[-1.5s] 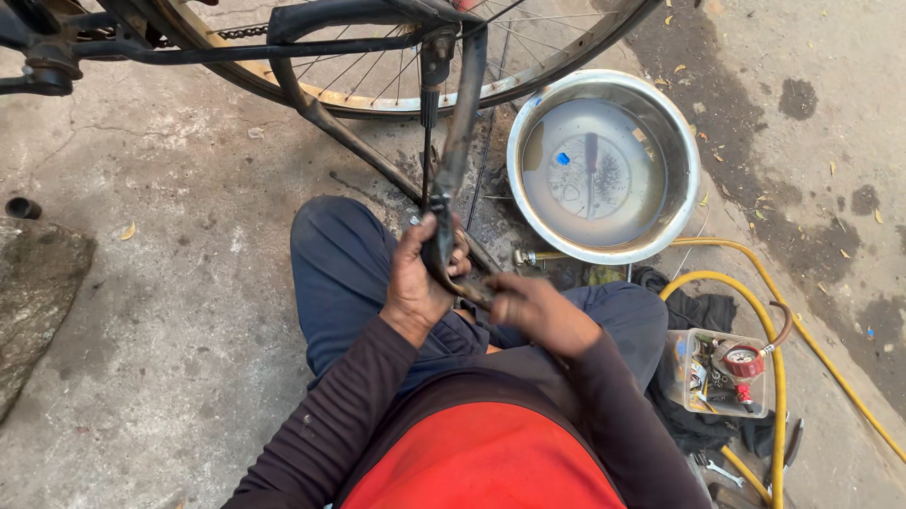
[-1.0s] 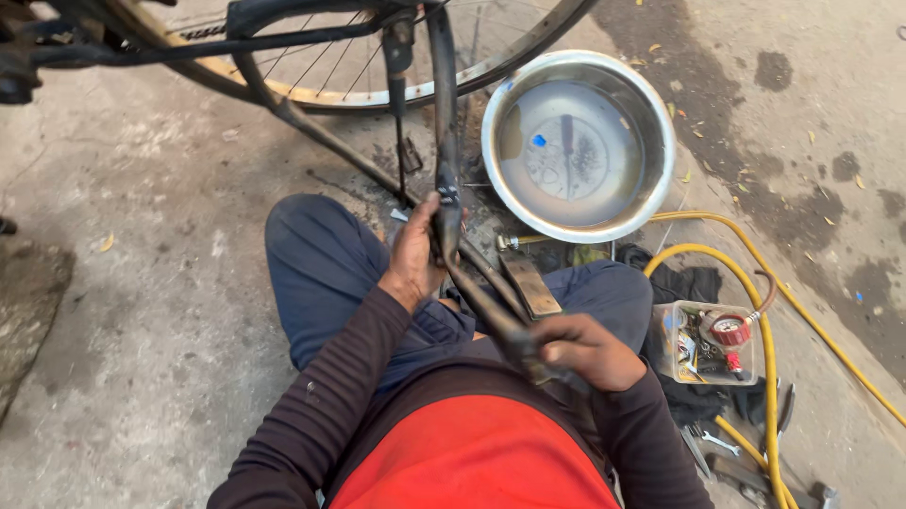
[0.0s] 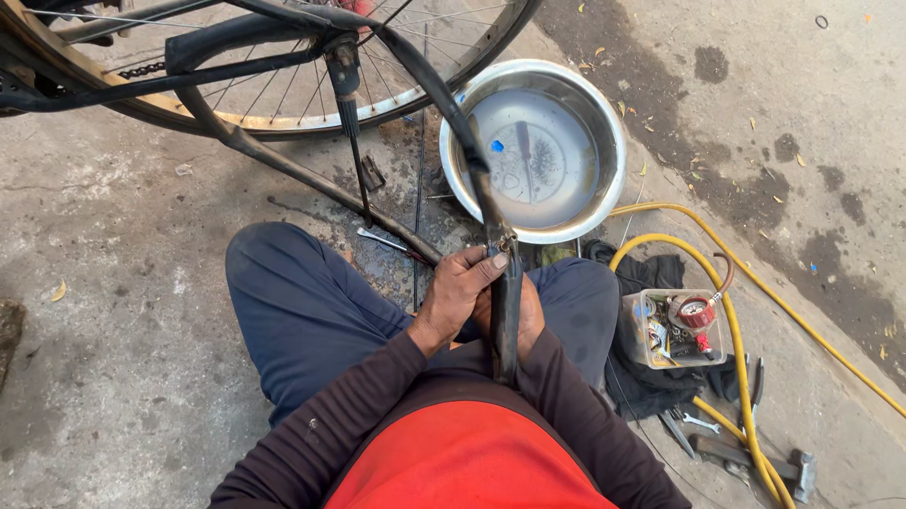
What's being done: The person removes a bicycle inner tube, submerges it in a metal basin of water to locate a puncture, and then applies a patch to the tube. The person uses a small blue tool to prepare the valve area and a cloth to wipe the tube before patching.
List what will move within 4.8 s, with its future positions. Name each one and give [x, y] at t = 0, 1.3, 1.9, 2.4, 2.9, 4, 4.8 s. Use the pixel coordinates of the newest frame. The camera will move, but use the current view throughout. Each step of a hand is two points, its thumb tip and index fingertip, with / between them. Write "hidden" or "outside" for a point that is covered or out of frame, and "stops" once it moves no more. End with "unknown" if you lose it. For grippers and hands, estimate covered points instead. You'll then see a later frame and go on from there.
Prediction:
black rubber inner tube: [495, 233] [457, 227] [458, 226] [428, 203] [440, 213] [414, 269] [385, 254]
yellow air hose with metal nozzle: [711, 273] [711, 273] [711, 273] [711, 273] [711, 273] [711, 273] [741, 304]
left hand: [501, 258]/[509, 267] [494, 284]/[476, 216] [487, 282]/[475, 237] [464, 255]/[446, 235] [474, 272]/[463, 246] [442, 334]/[426, 323] [332, 309]/[372, 277]
right hand: [499, 265]/[492, 267] [519, 272]/[514, 255] [504, 254]/[510, 272] [530, 278]/[525, 261] [501, 260]/[501, 253] [470, 315]/[470, 324] [471, 266]/[471, 265]

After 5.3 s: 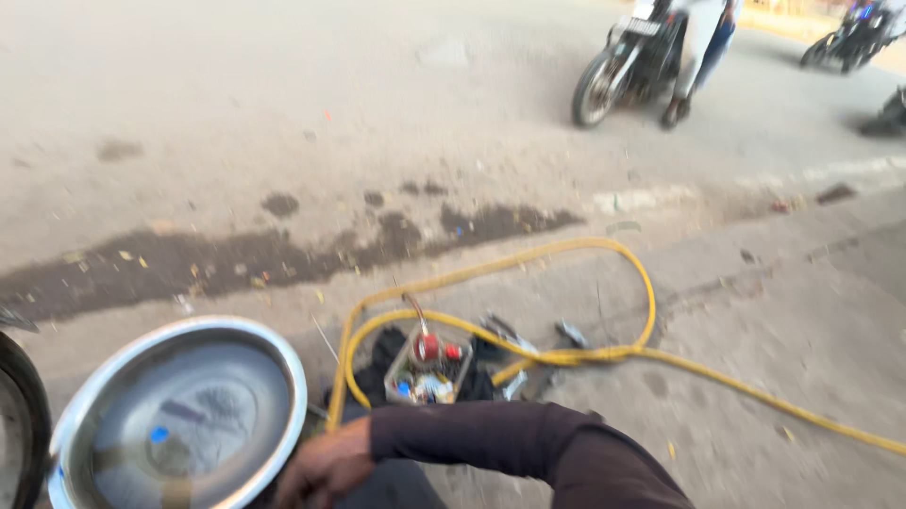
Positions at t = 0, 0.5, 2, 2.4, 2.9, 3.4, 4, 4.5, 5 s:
black rubber inner tube: hidden hidden outside outside outside outside [138, 345] [131, 330] outside
yellow air hose with metal nozzle: [460, 322] [413, 323] [346, 351] [353, 361] [353, 373] [359, 383] [381, 319] [376, 350] [350, 360]
right hand: outside outside [80, 508]/[87, 501] outside/[97, 507] [96, 495]/[115, 484] [115, 493]/[131, 485] [309, 281]/[301, 310] [290, 466]/[296, 469] outside

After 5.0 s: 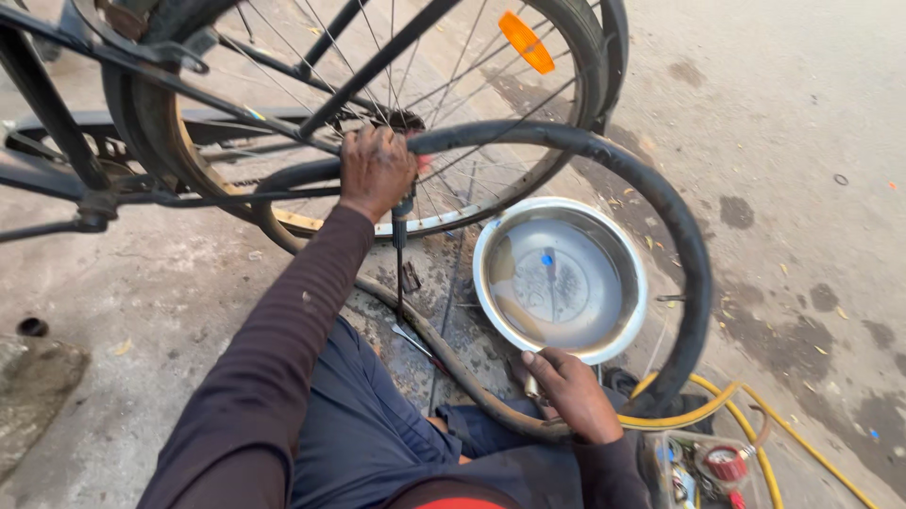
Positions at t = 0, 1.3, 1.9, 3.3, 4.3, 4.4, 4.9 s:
black rubber inner tube: [595, 148] [576, 151] [592, 177] [477, 295] [501, 280] stops
yellow air hose with metal nozzle: [708, 409] [766, 387] [728, 401] [697, 431] [705, 435] stops
left hand: [412, 156]/[398, 151] [256, 155]/[227, 136] [540, 334]/[524, 286] [484, 338]/[474, 334] [493, 332]/[480, 325] stops
right hand: [529, 357]/[530, 375] [689, 316]/[677, 328] [624, 397]/[608, 396] [514, 321]/[499, 332] [499, 321]/[490, 337] stops

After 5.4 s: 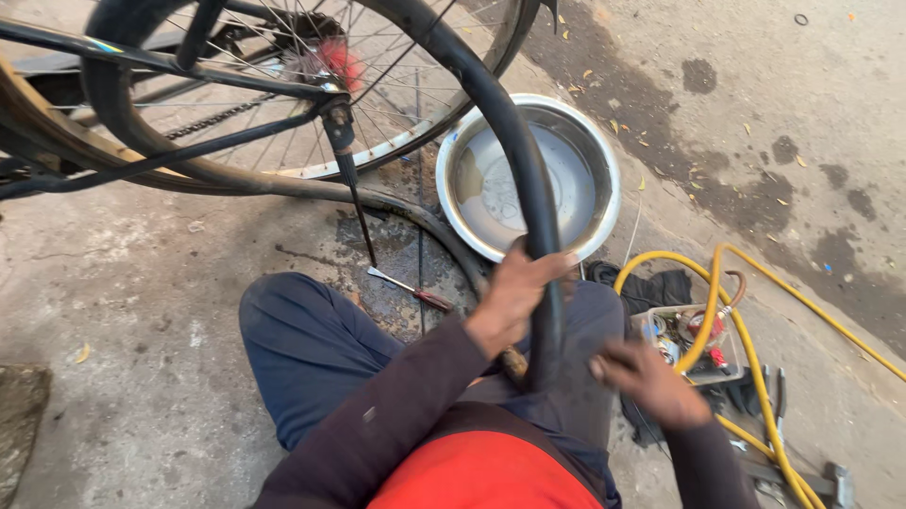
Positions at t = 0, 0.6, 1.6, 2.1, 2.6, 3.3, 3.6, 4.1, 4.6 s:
black rubber inner tube: [535, 198] [587, 143] [512, 223] [443, 194] [443, 194] [532, 211] stops
yellow air hose with metal nozzle: [708, 318] [741, 305] [683, 173] stops
red-handled screwdriver: [520, 183] [520, 183] [520, 183] [522, 175] [467, 208] [377, 261] stops
left hand: [573, 259]/[562, 253] [586, 243]/[553, 187] [458, 255]/[486, 239] [425, 304]/[433, 269] [380, 261]/[378, 230] [475, 243]/[483, 228] [473, 248]/[476, 231] [474, 249]/[481, 228] [476, 246]/[484, 227]
right hand: [598, 369]/[607, 378] [613, 334]/[611, 313] [570, 192]/[584, 181] [520, 181]/[527, 182] [463, 259]/[453, 236] [613, 224]/[623, 211] [602, 233]/[612, 219] stops

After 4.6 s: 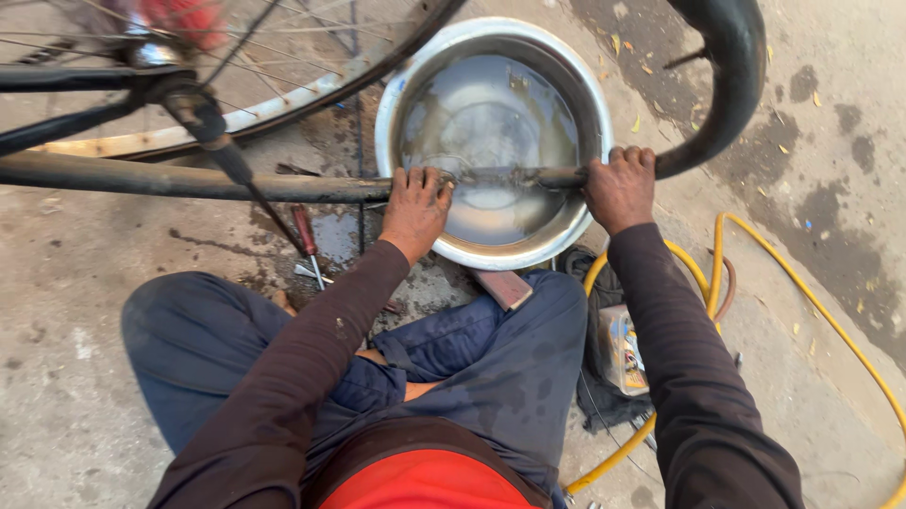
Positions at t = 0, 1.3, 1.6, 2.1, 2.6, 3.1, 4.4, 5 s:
black rubber inner tube: [503, 178] outside outside [505, 155] [492, 155] [487, 155] [337, 182] [421, 156]
left hand: [435, 203]/[445, 178] outside [101, 114]/[7, 97] [414, 174]/[432, 152] [419, 177]/[429, 155] [423, 178]/[429, 154] outside outside
right hand: [588, 187]/[598, 172] [539, 107]/[552, 82] [574, 162]/[586, 132] [559, 184]/[573, 174] [556, 184]/[564, 177] [553, 181]/[563, 172] [537, 171]/[549, 154] [599, 177]/[601, 171]

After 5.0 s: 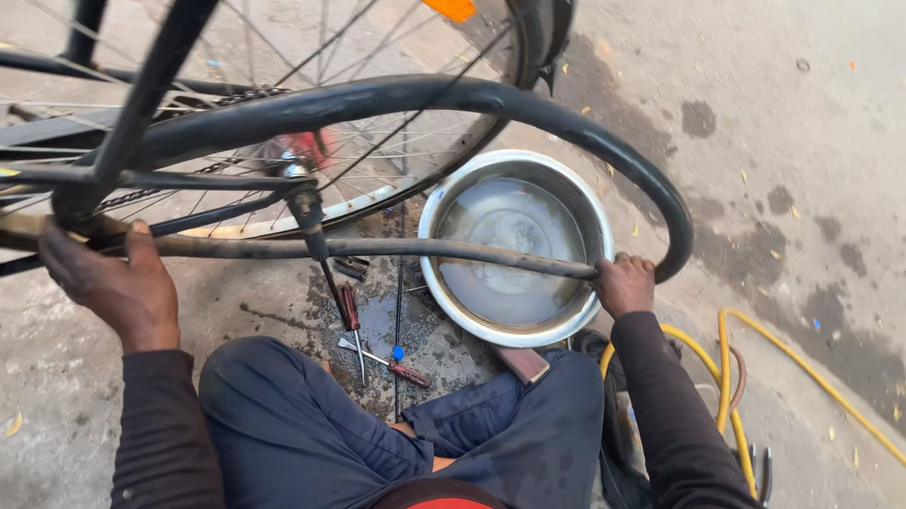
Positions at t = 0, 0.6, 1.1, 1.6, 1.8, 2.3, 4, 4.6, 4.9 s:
black rubber inner tube: [460, 250] [532, 275] [442, 254] [440, 254] [450, 257] [529, 271] [472, 260] [460, 153] [473, 221]
left hand: [132, 241]/[61, 224] [545, 125]/[544, 109] [324, 164]/[304, 138] [326, 141]/[332, 149] [315, 144]/[317, 151] [497, 106]/[506, 100] [249, 241]/[184, 218] [198, 242]/[132, 222] [531, 285]/[554, 271]
right hand: [600, 276]/[602, 270] [589, 306]/[598, 293] [580, 302]/[588, 289] [578, 299]/[586, 288] [578, 301]/[586, 289] [580, 302]/[586, 287] [563, 217]/[563, 165] [685, 236]/[681, 208] [613, 328]/[629, 314]

